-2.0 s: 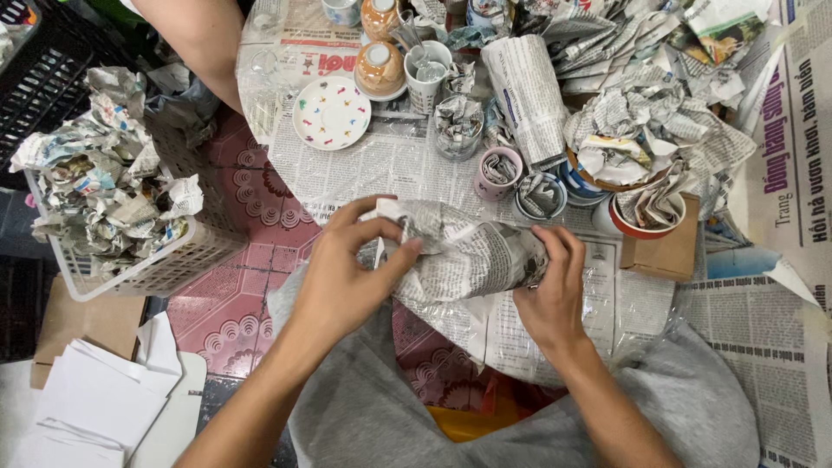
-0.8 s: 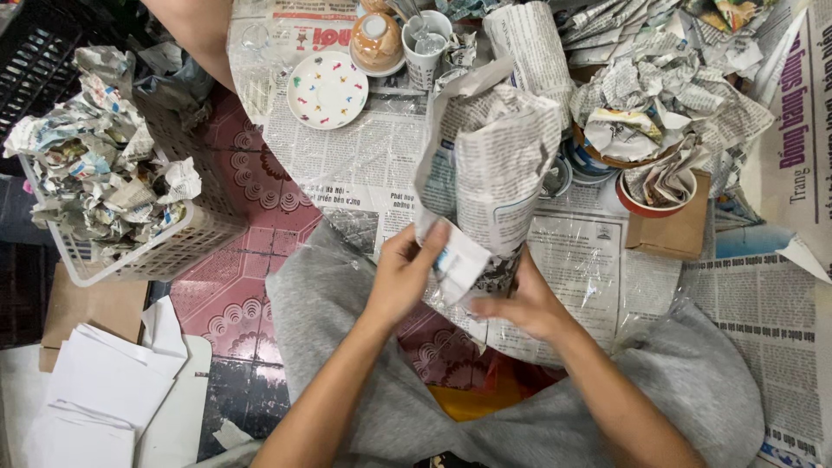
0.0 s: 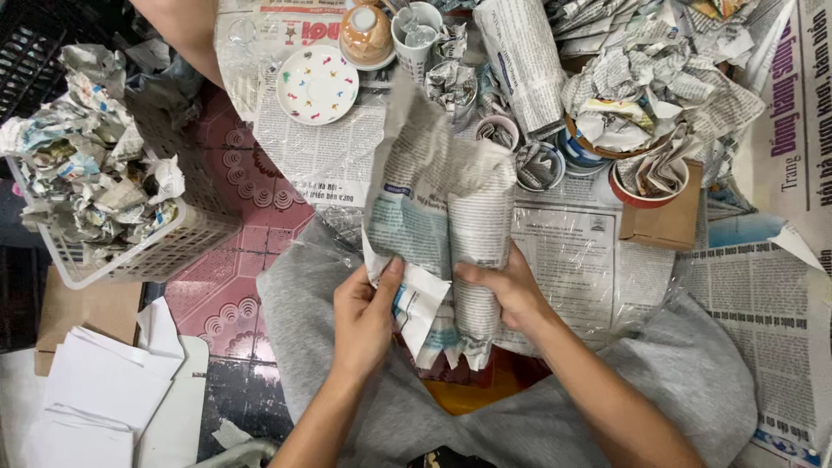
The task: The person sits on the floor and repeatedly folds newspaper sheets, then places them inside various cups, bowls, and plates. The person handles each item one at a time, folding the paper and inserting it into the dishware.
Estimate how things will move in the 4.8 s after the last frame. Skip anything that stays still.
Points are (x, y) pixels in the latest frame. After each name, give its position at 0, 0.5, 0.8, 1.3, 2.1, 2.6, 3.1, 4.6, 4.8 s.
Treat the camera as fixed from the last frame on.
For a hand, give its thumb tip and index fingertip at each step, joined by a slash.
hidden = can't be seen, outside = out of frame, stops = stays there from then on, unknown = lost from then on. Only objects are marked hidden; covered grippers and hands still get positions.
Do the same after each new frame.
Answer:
clear ribbed drinking glass: hidden (480, 255) (477, 259) (498, 243) (511, 226) (513, 225) (540, 227) (548, 224) (548, 224)
newspaper sheet with blue panel: (435, 227) (400, 248) (370, 250) (357, 235) (377, 185) (397, 165) (337, 248) (389, 337) (398, 344)
left hand: (397, 266)/(412, 266) (361, 315)/(372, 309) (327, 332)/(338, 318) (295, 280)/(299, 277) (320, 261)/(284, 230) (388, 229)/(374, 221) (298, 276)/(307, 273) (318, 334)/(332, 320) (313, 340)/(326, 327)
right hand: (459, 270)/(471, 233) (452, 273)/(468, 229) (449, 268)/(469, 228) (468, 254)/(499, 209) (479, 259)/(534, 190) (490, 257)/(526, 243) (508, 253)/(551, 256) (466, 373)/(464, 303) (483, 346)/(478, 298)

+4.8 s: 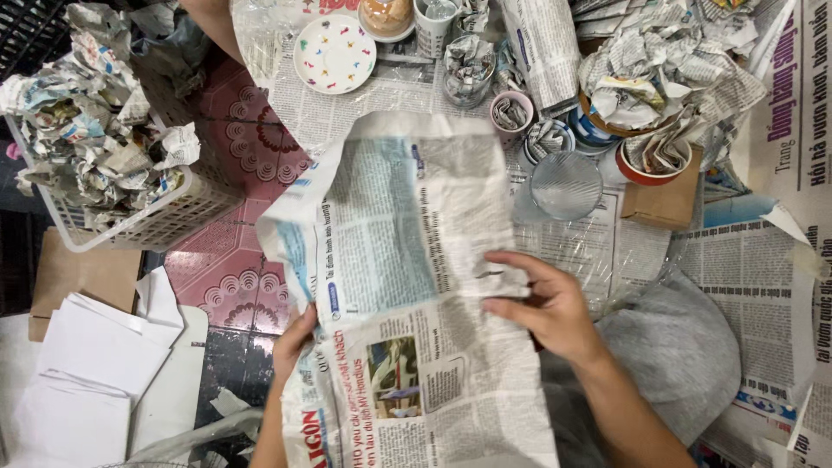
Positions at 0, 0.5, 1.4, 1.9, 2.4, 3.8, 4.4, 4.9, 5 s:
newspaper sheet with blue panel: (403, 306) (423, 297) (450, 317) (477, 327) (485, 322) (474, 305) (479, 249) (479, 254) (482, 256)
left hand: (317, 302)/(330, 290) (354, 340)/(336, 280) (370, 324)/(380, 296) (452, 315)/(465, 296) (464, 314)/(458, 280) (465, 308)/(463, 301) (471, 250)/(480, 237) (482, 260)/(504, 233) (478, 257)/(502, 231)
right hand: (490, 305)/(486, 259) (525, 303)/(524, 275) (554, 315)/(543, 263) (505, 292)/(480, 286) (528, 290)/(499, 294) (497, 292)/(503, 304) (485, 257)/(490, 226) (462, 283)/(488, 241) (472, 276)/(499, 235)

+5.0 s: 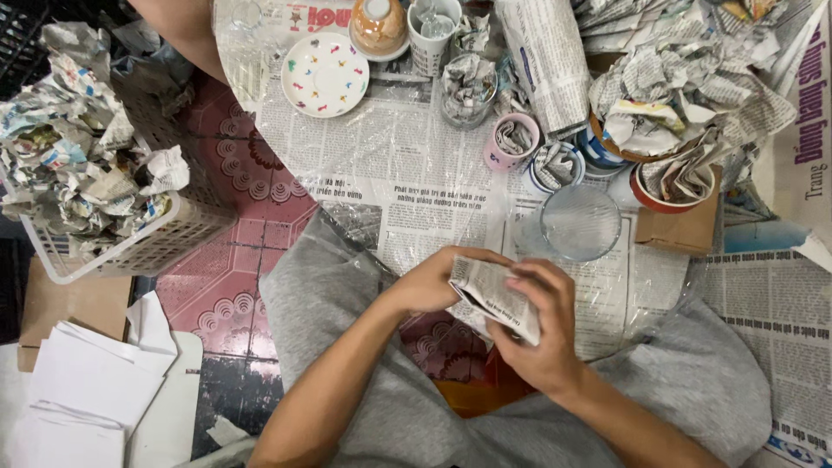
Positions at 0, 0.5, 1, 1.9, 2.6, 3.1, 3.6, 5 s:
clear ribbed drinking glass: (572, 225) (572, 225) (572, 225) (572, 225) (572, 225) (572, 225) (557, 229) (408, 78)
newspaper sheet with blue panel: (494, 299) (498, 306) (503, 315) (530, 286) (534, 290) (592, 222) (545, 231) (408, 92)
newspaper wrapper with red lettering: (543, 62) (543, 62) (543, 62) (543, 62) (543, 62) (543, 62) (543, 62) (531, 36)
left hand: (490, 297)/(514, 269) (466, 290)/(506, 266) (478, 314)/(505, 272) (490, 315)/(509, 247) (512, 309)/(500, 276) (567, 292)/(561, 149) (555, 278)/(560, 182) (458, 132)/(406, 73)
right hand: (484, 320)/(513, 283) (513, 322)/(515, 295) (544, 312)/(527, 309) (542, 322)/(549, 285) (571, 305)/(573, 285) (613, 224)/(601, 213) (553, 240)/(553, 236) (517, 93)/(591, 8)

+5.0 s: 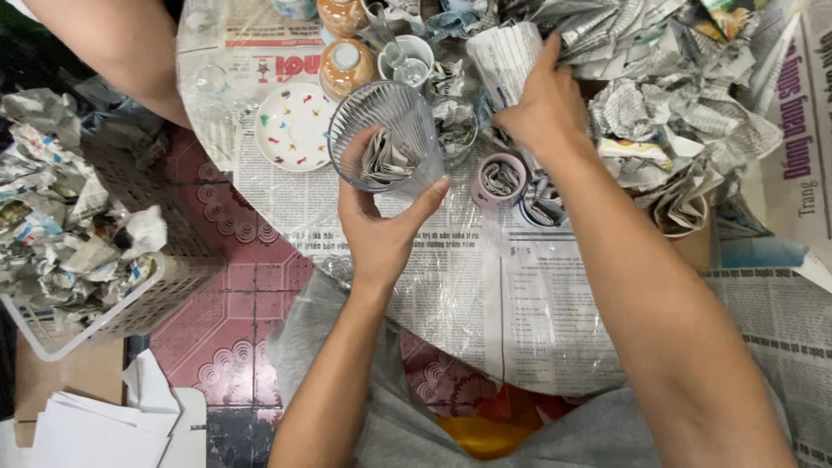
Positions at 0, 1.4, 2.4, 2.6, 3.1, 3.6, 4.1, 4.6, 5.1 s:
clear ribbed drinking glass: (386, 140) (503, 13) (476, 28) (472, 36) (474, 49) stops
newspaper sheet with blue panel: (387, 156) hidden (480, 14) (481, 26) (495, 35) stops
clear drinking glass: hidden (605, 255) (525, 279) (526, 272) (525, 262) (537, 269) (529, 294) (530, 302) (565, 358)
newspaper wrapper with red lettering: (507, 68) (549, 256) (478, 279) (475, 273) (498, 257) (504, 266) (497, 284) (489, 295) (534, 350)
crumpled newspaper wad with blue print: hidden (598, 252) (523, 276) (523, 270) (523, 263) (540, 270) (533, 284) (675, 209) (653, 196)
left hand: (444, 186)/(383, 132) (531, 25)/outside (497, 58)/outside (500, 56)/outside (485, 326)/(481, 236) (546, 298)/(531, 232) (531, 304)/(520, 242) (523, 304)/(518, 248) (554, 370)/(553, 303)
right hand: (499, 124)/(565, 35) (535, 285)/(582, 212) (492, 305)/(526, 235) (491, 304)/(524, 233) (487, 296)/(522, 222) (544, 297)/(547, 256) (528, 298)/(530, 286) (738, 214)/(716, 186) (685, 205)/(714, 181)

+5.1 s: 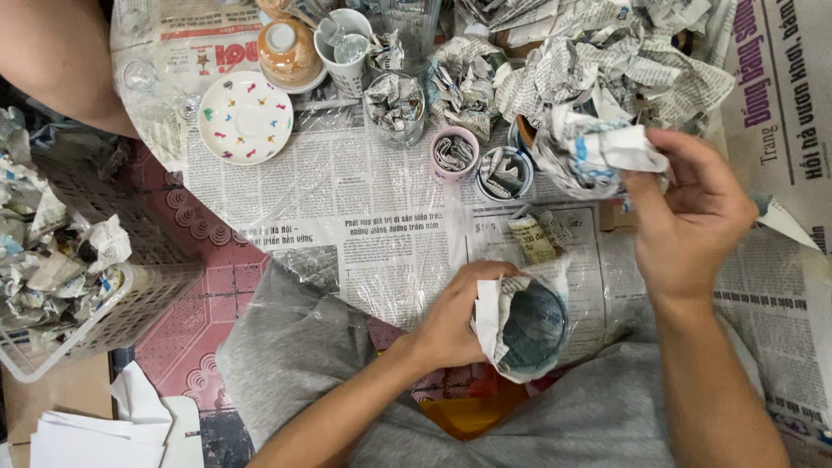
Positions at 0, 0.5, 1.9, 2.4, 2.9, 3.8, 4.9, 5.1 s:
clear drinking glass: (530, 328) (458, 256) (391, 237) (397, 219) (409, 221) (456, 228) (479, 259) (482, 267)
newspaper wrapper with red lettering: (494, 322) (408, 251) (335, 251) (344, 226) (356, 221) (411, 232) (434, 253) (434, 266)
crumpled newspaper wad with blue print: (595, 153) (574, 155) hidden hidden hidden hidden hidden hidden
small yellowish newspaper scrap: (534, 235) (534, 235) (534, 235) (534, 235) (534, 235) (570, 203) (536, 158) (536, 158)
left hand: (522, 341)/(513, 274) (485, 290)/(459, 240) (435, 262)/(407, 233) (439, 250)/(417, 220) (449, 248)/(425, 221) (477, 265)/(447, 221) (491, 286)/(468, 231) (500, 289)/(479, 236)
right hand: (627, 160)/(652, 131) (605, 177)/(622, 160) unknown

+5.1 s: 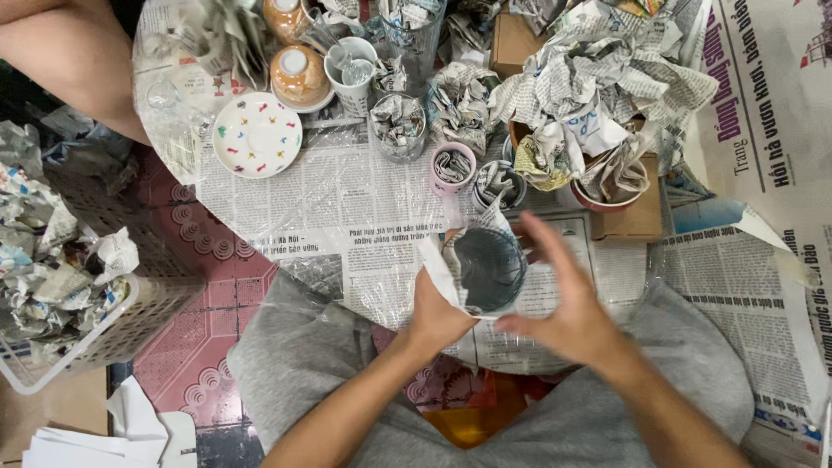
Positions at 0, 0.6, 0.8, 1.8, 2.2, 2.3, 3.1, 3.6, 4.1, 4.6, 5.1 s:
clear drinking glass: (486, 270) hidden hidden hidden hidden hidden hidden hidden hidden (496, 293) (486, 293)
newspaper wrapper with red lettering: (441, 269) (520, 298) (510, 299) (492, 258) (489, 247) (488, 247) (465, 256) (464, 261) (465, 250) (432, 262) (403, 255)
left hand: (504, 291)/(483, 241) (470, 297)/(484, 256) (499, 320)/(506, 293) (455, 284)/(479, 280) (488, 292)/(481, 281) (483, 290)/(478, 275) (447, 281)/(477, 273) (441, 286)/(469, 281) (439, 279)/(440, 270) (395, 257)/(329, 229) (332, 234)/(308, 224)
right hand: (499, 316)/(522, 225) (551, 291)/(524, 248) (531, 282)/(507, 255) (558, 251)/(606, 191) (511, 296)/(531, 253) (501, 304)/(526, 258) (467, 326)/(516, 249) (468, 310)/(500, 255) (484, 296)/(512, 238) (498, 296)/(497, 260) (503, 290)/(481, 289)

